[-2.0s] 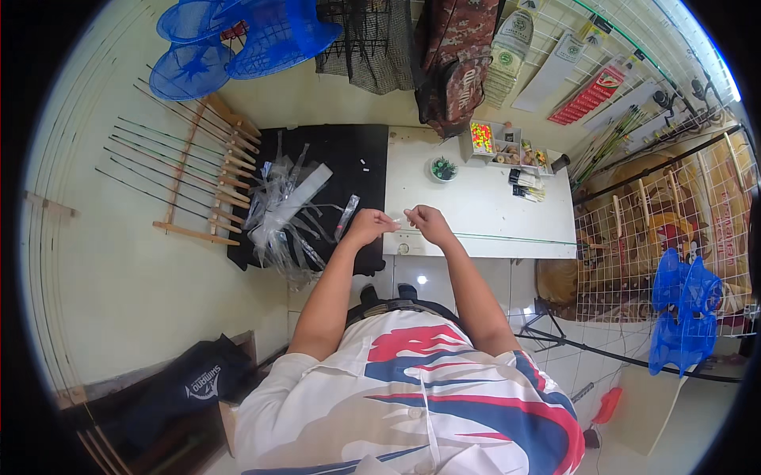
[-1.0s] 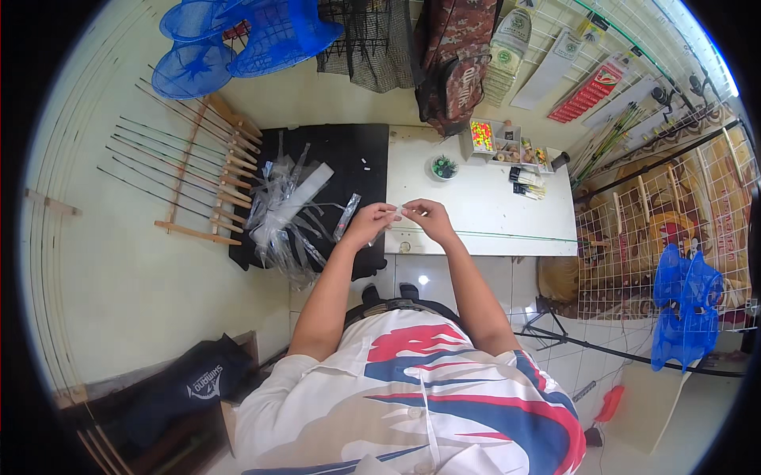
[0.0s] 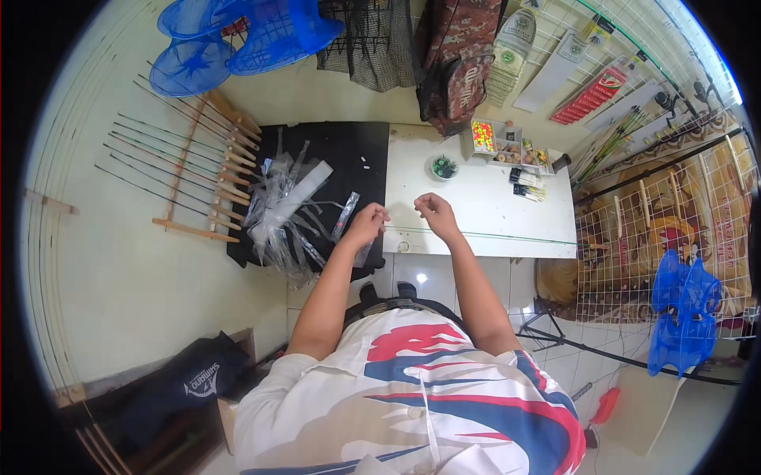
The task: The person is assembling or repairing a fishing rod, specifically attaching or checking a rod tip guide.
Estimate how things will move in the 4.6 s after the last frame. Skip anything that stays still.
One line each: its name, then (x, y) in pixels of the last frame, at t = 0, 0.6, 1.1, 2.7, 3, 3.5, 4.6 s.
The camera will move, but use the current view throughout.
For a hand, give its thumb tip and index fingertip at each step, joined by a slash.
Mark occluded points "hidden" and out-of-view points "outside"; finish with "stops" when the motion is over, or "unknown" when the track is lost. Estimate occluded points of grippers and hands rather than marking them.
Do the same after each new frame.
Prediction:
clear plastic sleeve with silver label: (346, 215) (346, 215) (346, 215) (336, 242) (352, 239) (327, 214) (333, 198)
long clear plastic rod sleeve: (383, 221) (330, 234) (317, 228) hidden hidden hidden (326, 232)
left hand: (383, 213)/(386, 214) (339, 216)/(337, 219) (311, 216)/(309, 216) (267, 200)/(267, 199) (365, 230)/(364, 227) (319, 202)/(318, 202) (339, 228)/(334, 223)
right hand: (416, 202)/(416, 203) (394, 220)/(395, 217) (382, 231)/(388, 227) (374, 230)/(380, 230) (378, 230)/(384, 230) (375, 233)/(380, 233) (377, 224)/(382, 223)

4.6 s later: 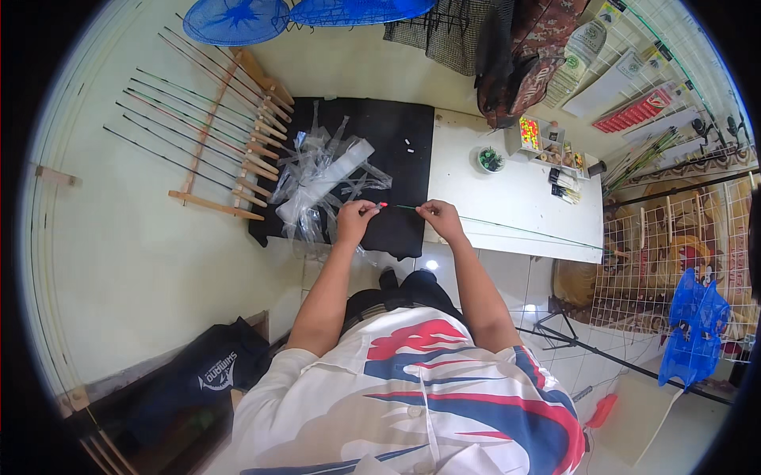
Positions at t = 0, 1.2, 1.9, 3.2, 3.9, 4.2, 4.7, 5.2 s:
green fishing rod with red tip and wooden handle: (497, 224) (495, 222) (494, 221) (495, 229) (488, 229) (487, 227) (485, 230) (475, 229)
long clear plastic rod sleeve: (363, 215) (362, 215) (362, 217) (375, 214) (390, 221) stops
left hand: (377, 212)/(372, 206) (372, 207)/(371, 202) (376, 214)/(373, 209) (391, 214)/(388, 212) (411, 225)/(410, 217) (412, 224)/(411, 219) (429, 225)/(428, 221) (433, 226)/(432, 220)
right hand: (418, 211)/(422, 211) (417, 212)/(421, 210) (416, 212)/(422, 210) (449, 228)/(451, 223) (450, 226)/(452, 227) (448, 226)/(453, 225) (444, 230)/(446, 222) (479, 232)/(479, 228)

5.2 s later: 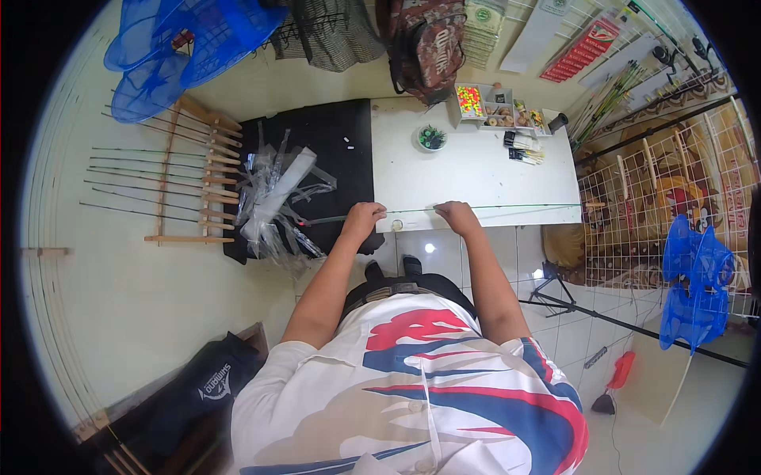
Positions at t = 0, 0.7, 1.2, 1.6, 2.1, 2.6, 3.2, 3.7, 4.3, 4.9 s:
green fishing rod with red tip and wooden handle: (430, 210) (433, 214) (434, 214) (434, 211) (446, 218) (461, 216) (469, 207) (472, 204) (464, 206) (451, 208)
long clear plastic rod sleeve: (339, 218) (357, 223) (359, 224) (354, 218) (362, 226) (383, 225) (389, 210) (391, 213) (386, 217) (383, 214)
left hand: (385, 216)/(383, 210) (420, 221)/(420, 208) (424, 219)/(422, 205) (417, 215)/(417, 202) (435, 222)/(436, 211) (467, 219)/(467, 208) (467, 209)/(464, 196) stops
right hand: (437, 212)/(437, 208) (435, 217)/(432, 212) (434, 219)/(431, 214) (472, 214)/(470, 205) (482, 216)/(475, 211) (479, 218)/(470, 212) (523, 208)/(523, 207) (516, 200)/(516, 201) (506, 203)/(505, 202) (516, 212)/(518, 197)

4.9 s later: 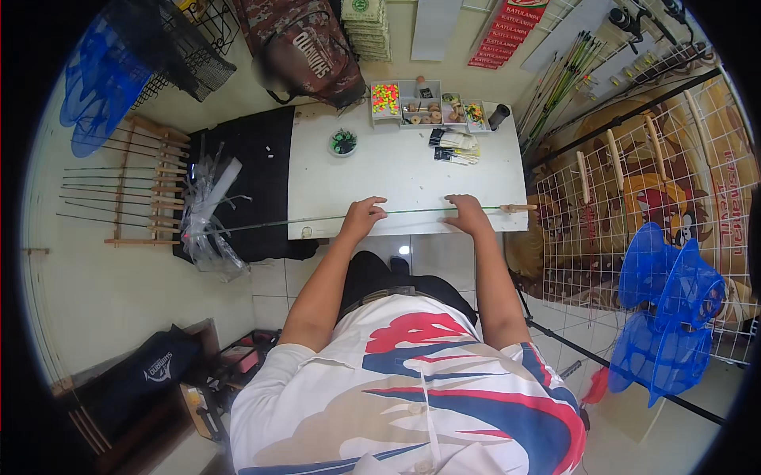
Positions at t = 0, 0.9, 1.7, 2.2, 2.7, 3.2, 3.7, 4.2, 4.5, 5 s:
green fishing rod with red tip and wooden handle: (366, 214) (360, 222) (344, 226) (343, 224) (345, 227) (346, 234) (349, 246) (329, 236) (324, 255) (337, 224)
long clear plastic rod sleeve: (291, 221) (297, 229) (290, 234) (289, 230) (290, 233) (291, 237) (294, 245) (249, 209) (240, 232) (231, 168)
left hand: (384, 215)/(384, 202) (403, 220)/(404, 206) (408, 222)/(408, 209) (404, 220)/(404, 208) (412, 224)/(412, 212) (410, 235)/(409, 218) (413, 258)/(412, 255) (427, 309)/(420, 293) (378, 287)/(357, 267) (396, 283)/(393, 272)
right hand: (444, 218)/(447, 201) (419, 220)/(418, 218) (432, 220)/(430, 219) (458, 221)/(458, 215) (459, 224)/(458, 217) (465, 234)/(464, 227) (471, 263)/(473, 254) (465, 306)/(468, 298) (461, 312)/(461, 304) (456, 315)/(453, 308)

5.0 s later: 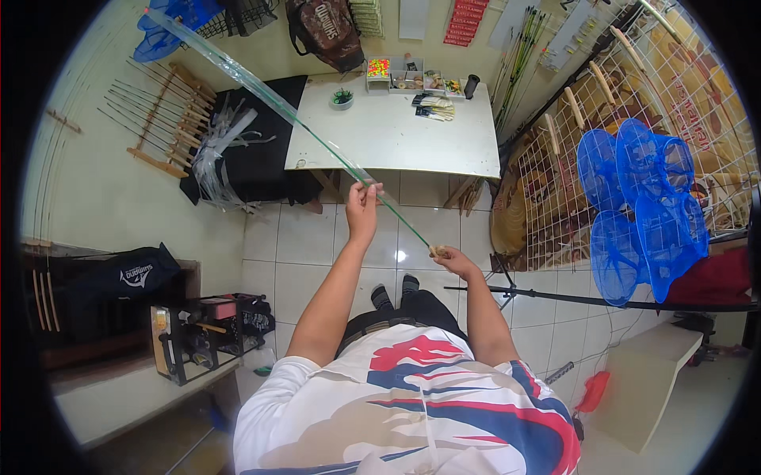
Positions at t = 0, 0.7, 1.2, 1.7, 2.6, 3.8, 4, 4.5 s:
green fishing rod with red tip and wooden handle: (327, 145) (375, 163) (440, 170) (473, 148) (557, 49) (549, 18) (553, 26) (552, 28)
long clear plastic rod sleeve: (256, 85) (339, 72) (495, 100) (511, 81) (541, 48) (539, 42) (543, 47) (544, 50)
left hand: (369, 187)/(369, 181) (395, 202)/(393, 194) (400, 236)/(401, 227) (413, 187)/(412, 174) (523, 132)/(521, 128) (525, 105)/(522, 104) stops
right hand: (433, 260)/(430, 255) (445, 239)/(449, 224) (443, 180)/(443, 172) (458, 180)/(459, 177) (509, 171)/(511, 169) (512, 133)/(514, 132) (517, 137)/(519, 135) (517, 126)/(518, 125)

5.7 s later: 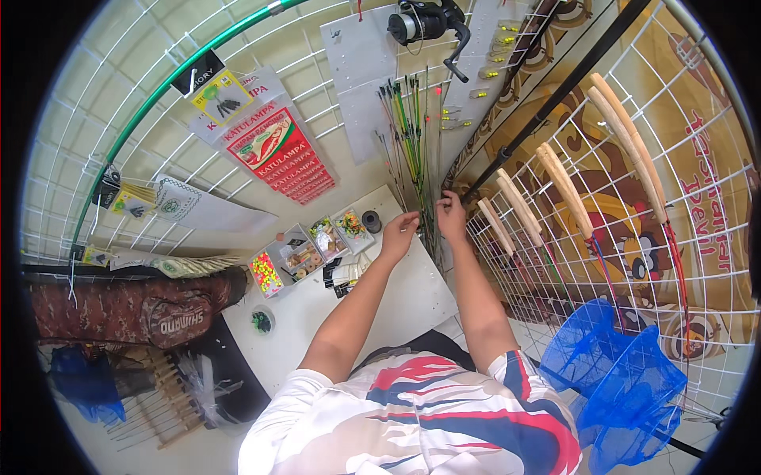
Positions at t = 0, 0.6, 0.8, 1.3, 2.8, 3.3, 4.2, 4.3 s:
bright green fishing rod: (419, 160) (420, 166) (425, 169) (420, 168) (434, 219) (429, 204) (467, 214) (462, 209)
left hand: (417, 221)/(417, 214) (405, 204)/(405, 197) (405, 210)/(405, 203) (404, 217)/(405, 211) (429, 225)/(426, 219) (429, 224)/(427, 216) (414, 244)/(414, 237) (410, 248)/(409, 240)
right hand: (439, 203)/(444, 193) (421, 168)/(424, 162) (426, 173)/(429, 166) (421, 168)/(427, 165) (439, 217)/(440, 203) (431, 244)/(431, 227) (452, 224)/(456, 209) (452, 221)/(455, 202)

